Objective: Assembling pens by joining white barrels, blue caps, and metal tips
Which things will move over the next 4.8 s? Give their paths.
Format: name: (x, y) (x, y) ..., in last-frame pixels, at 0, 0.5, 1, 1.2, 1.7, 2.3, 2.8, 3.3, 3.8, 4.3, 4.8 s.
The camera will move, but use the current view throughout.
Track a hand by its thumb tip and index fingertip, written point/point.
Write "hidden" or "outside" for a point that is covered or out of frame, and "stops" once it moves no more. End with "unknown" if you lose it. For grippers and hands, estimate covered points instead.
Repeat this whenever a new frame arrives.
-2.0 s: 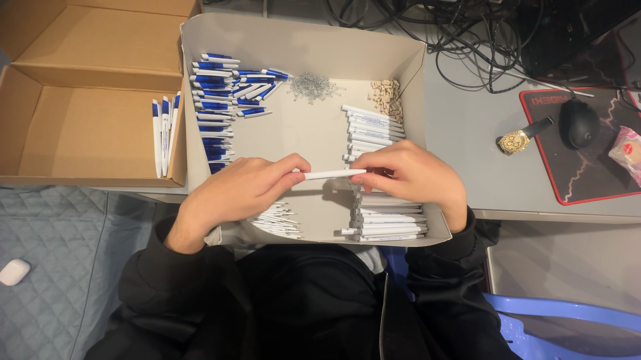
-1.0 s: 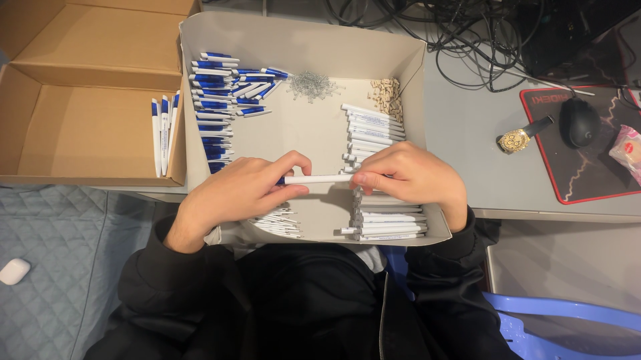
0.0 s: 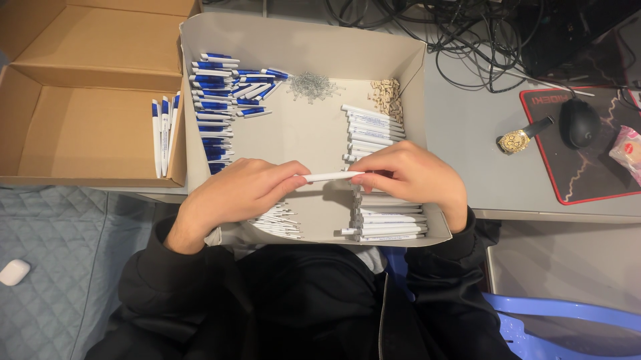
white pen with blue cap: (317, 177) (310, 180) (317, 179) (314, 178) (313, 178) (309, 178) (316, 175) (308, 173) (226, 123) (110, 66) (153, 120)
left hand: (300, 181)/(303, 185) (304, 189)/(304, 179) (302, 180)/(301, 189) (303, 184)/(307, 183) (304, 185)/(305, 179) (305, 190)/(306, 176) (303, 181)/(300, 185) (306, 190)/(308, 177) (234, 138)/(222, 123) (123, 40)/(106, 14) (175, 102)/(161, 81)
right hand: (354, 176)/(349, 183) (355, 177)/(362, 194) (354, 180)/(352, 183) (353, 177)/(356, 189) (355, 171)/(370, 194) (353, 175)/(362, 192) (352, 178)/(353, 187) (354, 175)/(357, 190) (353, 184)/(355, 187) stops

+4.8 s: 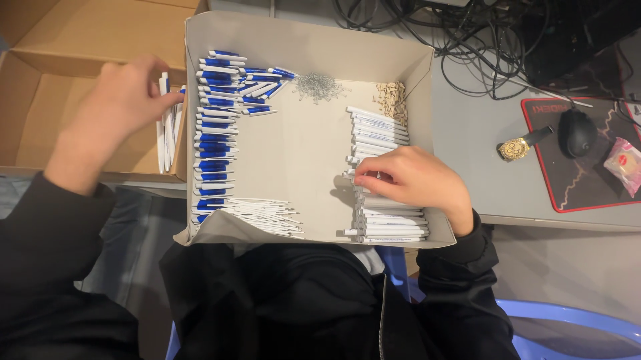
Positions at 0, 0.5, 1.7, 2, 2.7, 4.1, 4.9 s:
white pen with blue cap: (167, 118) (190, 110) stops
thin white ink refill: hidden hidden hidden (313, 76) (313, 94) (318, 99) (320, 100)
left hand: (180, 97)/(166, 75) (178, 66)/(168, 65) (275, 137)/(270, 138) (295, 85)/(281, 88) (287, 99)/(289, 100) (300, 116)/(296, 106) (294, 105)/(295, 106)

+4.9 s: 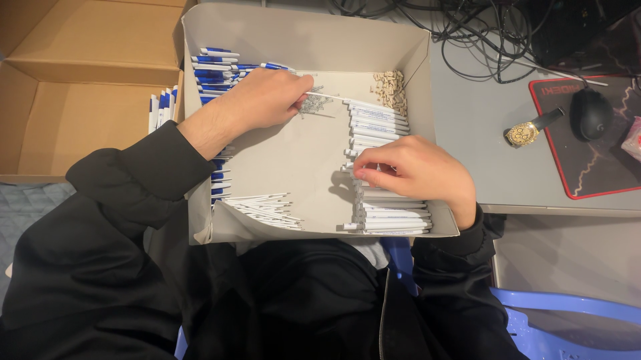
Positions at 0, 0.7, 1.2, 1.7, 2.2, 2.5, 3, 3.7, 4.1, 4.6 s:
thin white ink refill: (317, 94) (320, 85) (321, 74) (321, 74) (319, 77) (313, 54) (363, 136) (374, 148) (380, 151) (358, 130)
left hand: (289, 100)/(291, 101) (299, 88)/(296, 88) (294, 88)/(292, 84) (302, 89)/(292, 83) (292, 83)/(289, 82) (308, 90)/(283, 77) (356, 171)/(341, 154) (339, 180)/(351, 158) (346, 168)/(350, 159) (346, 155)/(333, 153)
right hand: (360, 173)/(360, 177) (360, 173)/(361, 176) (361, 173)/(361, 177) (361, 173)/(361, 177) (361, 172)/(360, 176) (361, 171)/(360, 174) (365, 167)/(364, 174) (365, 162)/(365, 171) (369, 163)/(371, 176) (369, 161)/(360, 162)

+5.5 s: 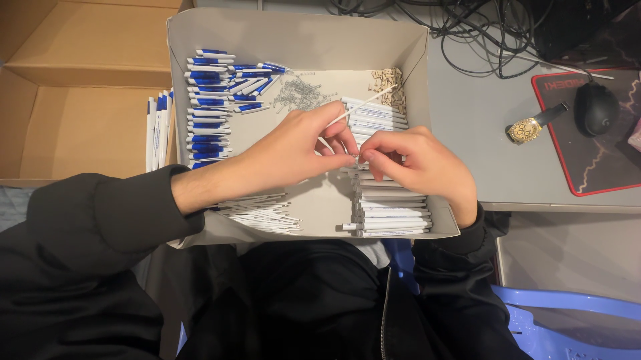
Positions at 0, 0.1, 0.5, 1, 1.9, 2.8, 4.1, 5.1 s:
thin white ink refill: (360, 105) (357, 105) (358, 103) (352, 104) (326, 135) (332, 145) (350, 163) (362, 166)
small metal spring: (358, 158) (358, 156) (359, 154) (360, 154) hidden (366, 145) hidden hidden
left hand: (353, 162)/(331, 141) (353, 159)/(332, 140) (352, 160)/(334, 139) (353, 164)/(331, 139) (290, 156)/(292, 156) (283, 155)/(294, 153) (306, 167)/(328, 162) (269, 88)/(296, 86)
right hand: (369, 151)/(364, 164) (369, 152)/(364, 162) (370, 157)/(366, 157) (370, 157)/(365, 159) (384, 136)/(378, 151) (374, 148)/(374, 162) (367, 159)/(357, 168) (388, 152)/(379, 151)

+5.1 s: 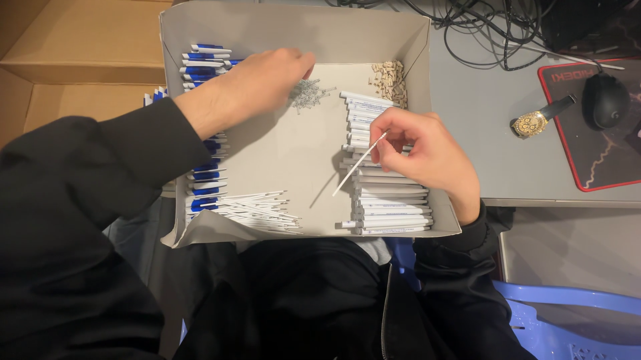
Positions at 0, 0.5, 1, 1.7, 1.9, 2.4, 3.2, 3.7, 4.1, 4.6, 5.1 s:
thin white ink refill: (360, 163) (366, 161) (360, 157) (356, 163) (350, 160) (353, 152) (342, 133) (339, 133) (339, 135) (337, 148) (360, 153)
white pen barrel: (367, 99) (367, 99) (370, 92) (265, 146) (243, 154) (321, 156) (293, 147) (276, 157) (276, 158) (282, 163) (304, 168)
left hand: (265, 83)/(293, 81) (336, 90)/(337, 76) (343, 78)/(343, 78) (271, 131)/(282, 126) (269, 143)/(283, 144) (346, 164)/(322, 164) (313, 154)/(312, 165) (303, 153)/(298, 163) (305, 154)/(301, 161) (304, 161)/(302, 169) (327, 170)/(329, 173)
right hand: (387, 148)/(377, 147) (380, 146)/(382, 151) (374, 146)/(380, 149) (371, 140)/(381, 143) (369, 137)/(378, 141) (370, 138)/(365, 137) (387, 114)/(373, 117) (386, 113)/(371, 114) (385, 115)/(376, 116) (369, 136)/(358, 139) (365, 151)/(354, 156)

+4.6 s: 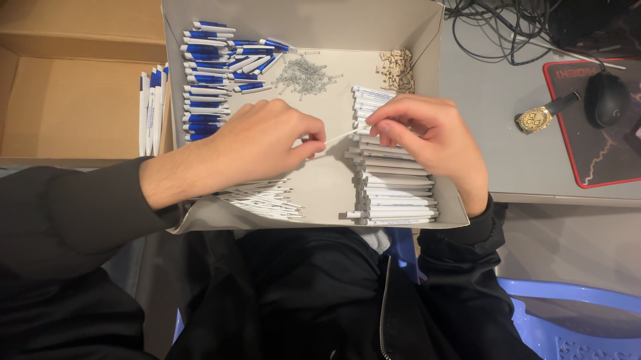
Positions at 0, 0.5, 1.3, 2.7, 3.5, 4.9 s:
thin white ink refill: (348, 134) (373, 138) (361, 148) (369, 114) (357, 100) hidden
white pen barrel: (301, 142) (323, 147) (338, 140) (347, 136) (343, 134) (311, 135)
left hand: (312, 146)/(309, 155) (337, 156)/(337, 160) (323, 147)/(349, 142) (338, 154)/(364, 121) (345, 156)/(376, 56) (314, 141)/(298, 138)
right hand: (381, 123)/(370, 124) (379, 136)/(366, 142) (370, 148)/(364, 159) (457, 100)/(372, 105) (394, 126)/(361, 117) (412, 107)/(385, 114)

